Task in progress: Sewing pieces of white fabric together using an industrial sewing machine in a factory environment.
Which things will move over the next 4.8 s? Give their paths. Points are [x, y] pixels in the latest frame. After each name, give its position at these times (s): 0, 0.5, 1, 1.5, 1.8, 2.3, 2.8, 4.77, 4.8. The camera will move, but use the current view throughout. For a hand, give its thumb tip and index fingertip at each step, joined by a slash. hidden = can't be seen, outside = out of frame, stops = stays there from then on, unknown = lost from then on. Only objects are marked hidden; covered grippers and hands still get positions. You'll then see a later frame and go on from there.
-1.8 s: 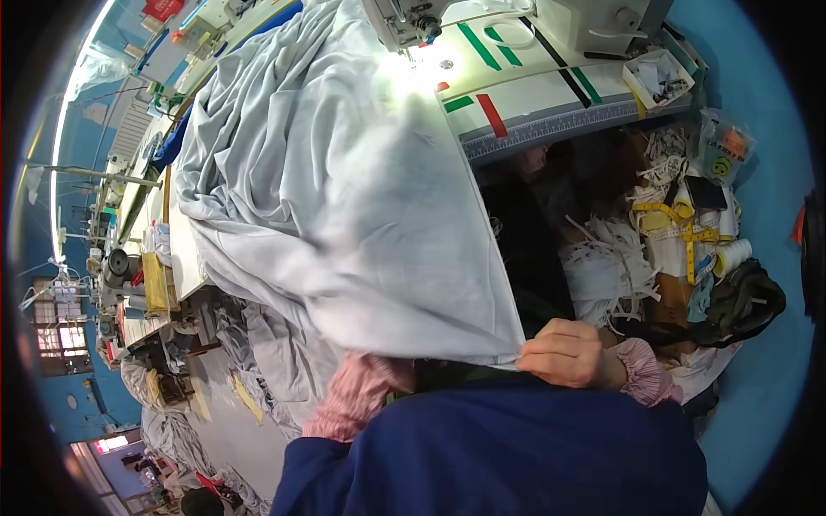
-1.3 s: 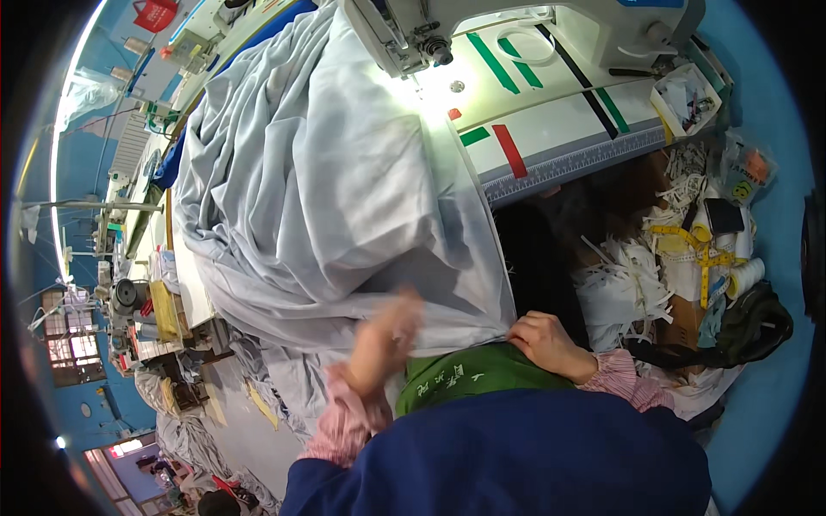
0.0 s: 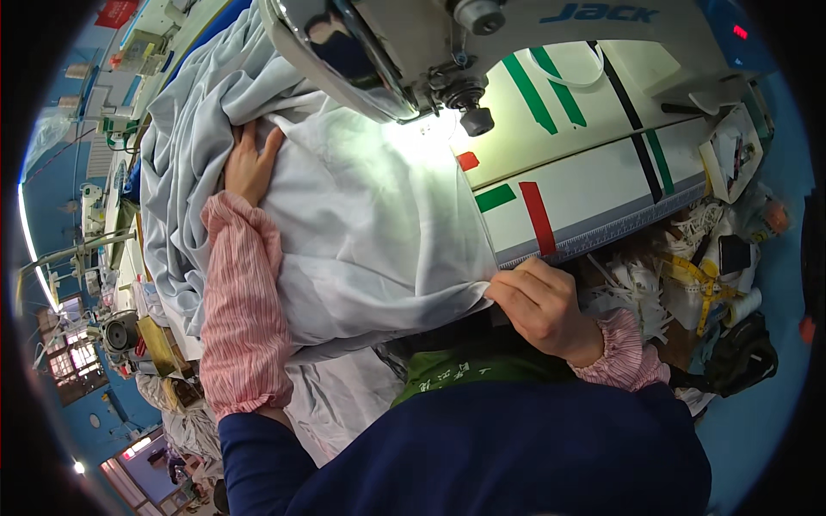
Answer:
large white fabric piece: [342, 206] [322, 192] [305, 191] [279, 286] [280, 276] [303, 455] [364, 456] [338, 221] [339, 219]
left hand: [277, 130]/[252, 112] [260, 92]/[240, 86] [232, 76]/[216, 76] [285, 303]/[279, 301] [308, 349]/[296, 345] [400, 514]/outside [482, 495]/[480, 498] [391, 144]/[384, 112] [390, 140]/[383, 110]
right hand: [502, 291]/[497, 285] [480, 212]/[468, 205] [457, 158]/[442, 148] [411, 373]/[392, 364] [364, 366]/[364, 359] [475, 474]/[470, 483] [504, 486]/[500, 497] [507, 337]/[507, 333] [506, 332]/[506, 329]

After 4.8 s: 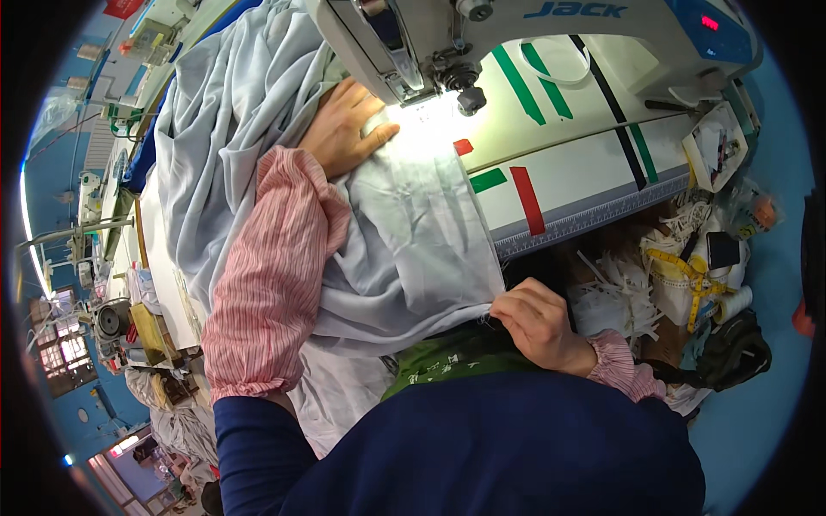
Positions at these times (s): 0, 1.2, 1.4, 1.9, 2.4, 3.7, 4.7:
large white fabric piece: [342, 200] [306, 142] [259, 126] [192, 200] [194, 46] [217, 281] [276, 176]
left hand: [392, 130]/[387, 103] [316, 39]/[325, 28] [349, 55]/[346, 46] [264, 304]/[271, 275] [71, 133]/[88, 91] [71, 295]/[63, 270] [255, 238]/[248, 206]
right hand: [499, 315]/[499, 310] [436, 143]/[439, 141] [468, 133]/[467, 121] [268, 264]/[252, 222] [127, 19]/[120, 65] [373, 379]/[372, 365] [316, 154]/[320, 138]

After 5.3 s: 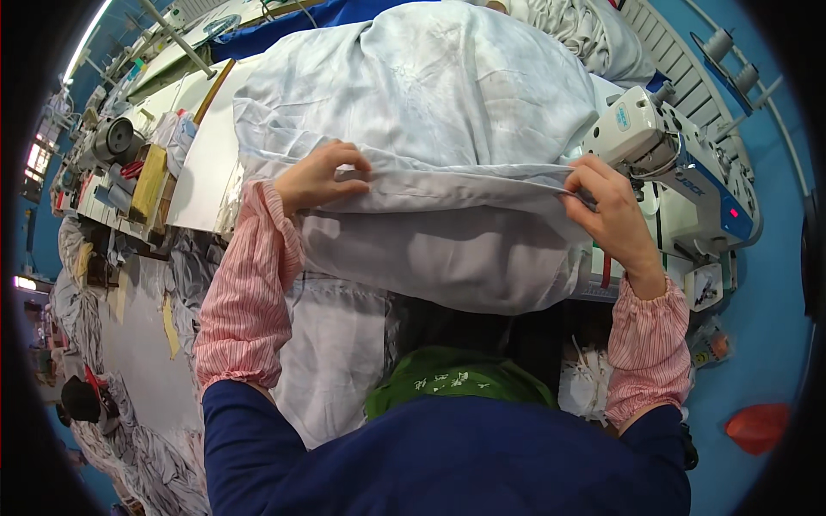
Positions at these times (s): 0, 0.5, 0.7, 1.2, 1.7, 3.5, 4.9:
large white fabric piece: [419, 148] [446, 167] [475, 169] [505, 172] [443, 149] [382, 263] [298, 289]
left hand: [359, 191]/[370, 168] [307, 161]/[306, 158] [279, 157]/[281, 152] [262, 153]/[262, 151] [302, 166]/[301, 166] unknown
right hand: [568, 200]/[577, 193] [613, 246]/[620, 243] [626, 251]/[635, 247] [637, 260]/[647, 261] [552, 206]/[562, 205] [449, 225]/[467, 192] [351, 357]/[352, 344]

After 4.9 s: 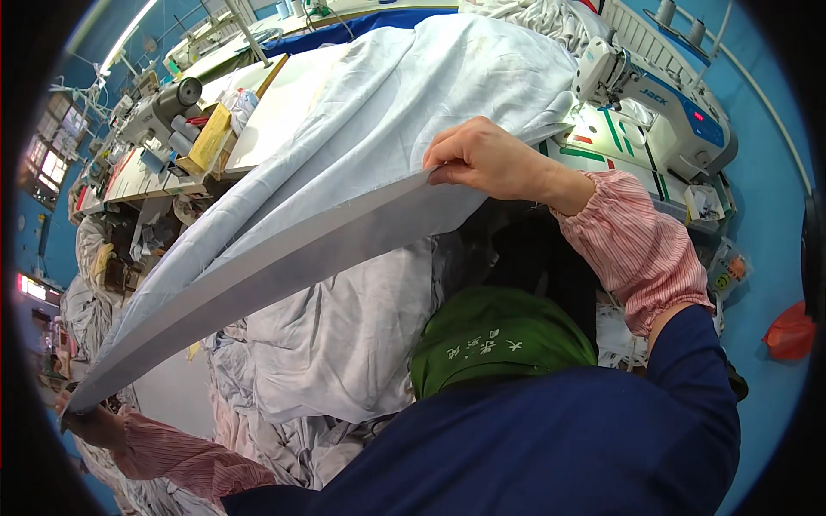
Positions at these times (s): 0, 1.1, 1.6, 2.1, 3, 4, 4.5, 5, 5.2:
large white fabric piece: [387, 148] [402, 164] [405, 163] [480, 191] [513, 124] [510, 122] [503, 117] [495, 104] [486, 93]
left hand: [66, 404]/[59, 394] [85, 421]/[76, 417] [87, 421]/[81, 416] [127, 266]/[124, 250] [460, 124]/[463, 120] [453, 88]/[457, 83] [447, 71]/[454, 66] [444, 56]/[452, 51] [435, 47]/[438, 42]
right hand: [435, 181]/[435, 174] [441, 215]/[443, 209] [443, 203]/[443, 197] [575, 324]/[579, 321] [582, 297]/[588, 290] [578, 232]/[588, 219] [582, 182]/[587, 174] [575, 151]/[576, 146] [568, 142]/[568, 139]

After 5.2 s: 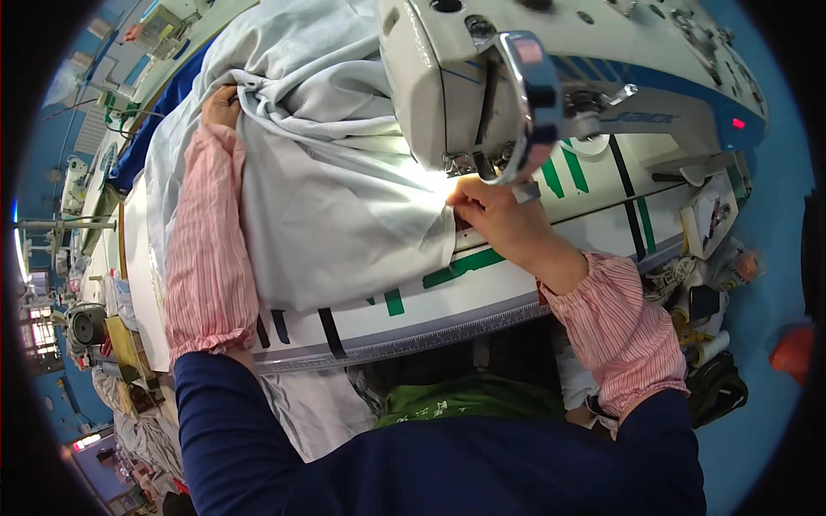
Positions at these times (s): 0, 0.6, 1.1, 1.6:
large white fabric piece: [316, 155] [240, 381] [335, 513] outside
left hand: [246, 95]/[247, 84] outside outside outside
right hand: [461, 205]/[461, 201] [454, 191]/[452, 181] [457, 442]/[442, 457] [455, 493]/[451, 503]

